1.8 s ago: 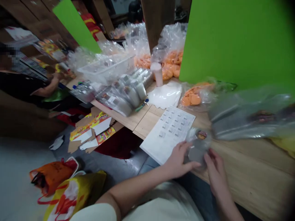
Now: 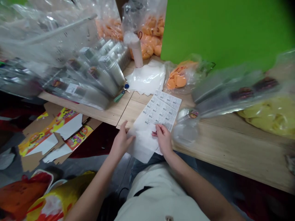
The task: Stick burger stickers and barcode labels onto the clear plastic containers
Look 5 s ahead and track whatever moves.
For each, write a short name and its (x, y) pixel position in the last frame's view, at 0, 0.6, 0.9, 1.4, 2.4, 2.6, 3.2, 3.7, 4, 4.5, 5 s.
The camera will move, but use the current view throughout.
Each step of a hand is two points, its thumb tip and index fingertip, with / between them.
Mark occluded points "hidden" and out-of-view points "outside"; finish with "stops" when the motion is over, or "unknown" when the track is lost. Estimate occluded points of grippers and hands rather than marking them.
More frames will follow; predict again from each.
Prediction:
barcode label sheet: (154, 125) (154, 124) (155, 123) (156, 120) (156, 120) (156, 120) (156, 120) (156, 125) (151, 126) (149, 133) (153, 129)
clear container with burger sticker: hidden hidden hidden (192, 123) (192, 123) (192, 123) (197, 129) (228, 140) (225, 135) stops
small white barcode label: (156, 130) (168, 138) (203, 136) (195, 132) (190, 135) (190, 132) (195, 140) (222, 146) (219, 140) stops
small white barcode label: hidden hidden hidden hidden hidden hidden hidden hidden hidden (153, 112) (157, 118)
left hand: (135, 136)/(133, 127) (169, 143)/(172, 144) (147, 108)/(148, 104) (191, 143)/(190, 121) (187, 141)/(190, 134) (187, 140)/(189, 136) (193, 136)/(192, 136) (142, 119)/(139, 118) (145, 118)/(145, 117) (143, 120)/(147, 114) (148, 126)/(155, 126)
right hand: (158, 126)/(154, 125) (170, 139)/(168, 138) (207, 141)/(204, 138) (200, 130)/(199, 116) (193, 132)/(192, 116) (196, 132)/(200, 117) (192, 151)/(199, 135) (220, 153)/(227, 144) (153, 121)/(149, 115) (159, 109)/(155, 109) (157, 120)/(155, 116)

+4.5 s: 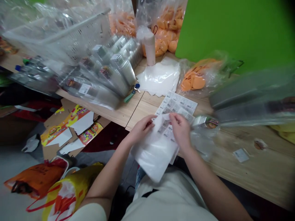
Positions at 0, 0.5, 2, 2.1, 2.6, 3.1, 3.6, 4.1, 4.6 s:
barcode label sheet: (160, 140) (164, 136) (175, 127) (175, 127) (167, 130) (166, 130) (162, 136) (167, 129) (167, 129)
clear container with burger sticker: hidden hidden (214, 136) (216, 139) (266, 158) (250, 151) stops
small white barcode label: (166, 117) (171, 126) (213, 146) (213, 152) (254, 161) (245, 160) (245, 160) (245, 160) hidden
small white barcode label: hidden hidden hidden hidden hidden hidden hidden (172, 133) (213, 141)
left hand: (154, 125)/(158, 118) (159, 133)/(168, 133) (186, 137)/(185, 130) (199, 145)/(197, 138) (160, 124)/(151, 116) (153, 123)/(151, 125) (158, 131)/(154, 125) (163, 129)/(166, 133) (203, 154)/(206, 133)
right hand: (173, 115)/(168, 114) (171, 128)/(169, 123) (204, 153)/(229, 136) (207, 158)/(230, 140) (244, 165)/(263, 157) (209, 151)/(205, 143) (163, 135)/(159, 129) (176, 139)/(173, 130) (219, 139)/(224, 127)

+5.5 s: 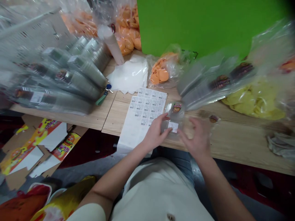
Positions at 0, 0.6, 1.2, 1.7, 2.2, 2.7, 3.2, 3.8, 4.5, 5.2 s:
barcode label sheet: (139, 122) (139, 122) (140, 124) (134, 137) (137, 146) (142, 122) (142, 122) (142, 122) (142, 122) (141, 124)
clear container with burger sticker: (174, 118) (190, 131) (207, 121) (207, 121) (207, 121) (207, 121) (207, 121) (207, 121) (207, 121) hidden
clear container with burger sticker: hidden hidden hidden hidden hidden hidden (175, 115) (175, 115) (176, 125) (205, 124)
small white barcode label: (173, 126) (193, 146) (204, 128) (204, 128) (204, 128) (204, 128) (204, 128) (204, 128) (204, 128) hidden
small white barcode label: hidden hidden hidden hidden hidden (144, 120) (176, 124) (173, 124) (177, 137) (200, 131)
left hand: (171, 130)/(168, 115) (173, 136)/(171, 131) (125, 116)/(120, 114) (129, 124)/(130, 125) (130, 127)/(132, 129) (130, 117)/(145, 121) (176, 135)/(172, 113) (172, 127)/(169, 112) (177, 140)/(177, 133) (129, 122)/(126, 121)
right hand: (177, 128)/(186, 115) (192, 150)/(199, 139) (133, 133)/(132, 121) (133, 125)/(130, 118) (133, 123)/(128, 119) (147, 129)/(144, 117) (183, 121)/(186, 112) (177, 122)/(178, 112) (175, 150)/(180, 133) (153, 140)/(152, 128)

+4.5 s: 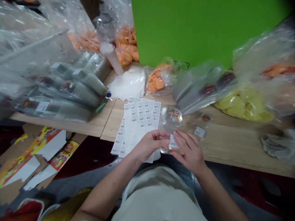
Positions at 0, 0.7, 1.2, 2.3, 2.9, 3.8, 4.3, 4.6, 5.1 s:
barcode label sheet: (141, 127) (140, 130) (126, 126) (121, 122) (127, 122) (130, 124) stops
clear container with burger sticker: (172, 130) (200, 127) stops
small white barcode label: (174, 141) (196, 135) stops
small white barcode label: hidden hidden hidden hidden (130, 138) (143, 138) (172, 128) stops
left hand: (172, 144)/(172, 137) (128, 128)/(125, 127) (129, 164)/(124, 145) (117, 140)/(123, 136) (127, 138)/(130, 138) (138, 141)/(138, 133) (158, 139)/(161, 130) (164, 140)/(167, 128) (165, 139)/(170, 130)
right hand: (171, 154)/(175, 137) (150, 145)/(149, 133) (121, 135)/(120, 137) (120, 132)/(118, 129) (133, 138)/(132, 137) (150, 138)/(151, 129) (174, 125)/(177, 116) (174, 126)/(177, 116) (179, 126)/(186, 115)

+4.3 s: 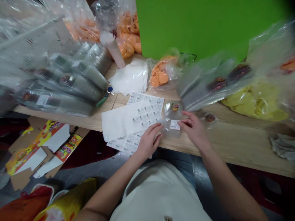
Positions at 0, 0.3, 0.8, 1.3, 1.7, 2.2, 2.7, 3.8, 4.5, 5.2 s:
clear container with burger sticker: (173, 117) (173, 117) (173, 117) (177, 125) (202, 123) stops
small white barcode label: (175, 125) (174, 125) (174, 125) (178, 137) (197, 129) (199, 130) stops
small white barcode label: hidden hidden hidden hidden hidden hidden (132, 130) (165, 138) (172, 124) (171, 123)
left hand: (161, 136)/(164, 126) (166, 137)/(171, 125) (168, 136)/(173, 127) (172, 137)/(173, 133) (143, 134)/(143, 133) (127, 142)/(131, 140) (129, 132)/(133, 130) (164, 135)/(157, 123) (170, 133)/(167, 116) (164, 129)/(169, 120)
right hand: (178, 122)/(181, 113) (178, 123)/(181, 113) (183, 123)/(192, 112) (176, 148)/(174, 134) (200, 139)/(203, 128) (136, 134)/(131, 130) (133, 131)/(132, 126) (171, 135)/(173, 122) (177, 121)/(179, 112) (173, 129)/(174, 117)

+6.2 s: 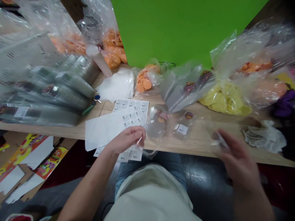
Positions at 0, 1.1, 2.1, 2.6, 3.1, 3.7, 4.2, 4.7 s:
small white barcode label: hidden hidden (118, 137) (127, 138) (159, 124) (153, 125) stops
left hand: (147, 134)/(146, 140) (109, 146)/(112, 144) (111, 140)/(110, 133) (118, 136)/(121, 130) (155, 133)/(152, 117) (153, 134)/(152, 121) (151, 135)/(152, 124) (152, 135)/(154, 126)

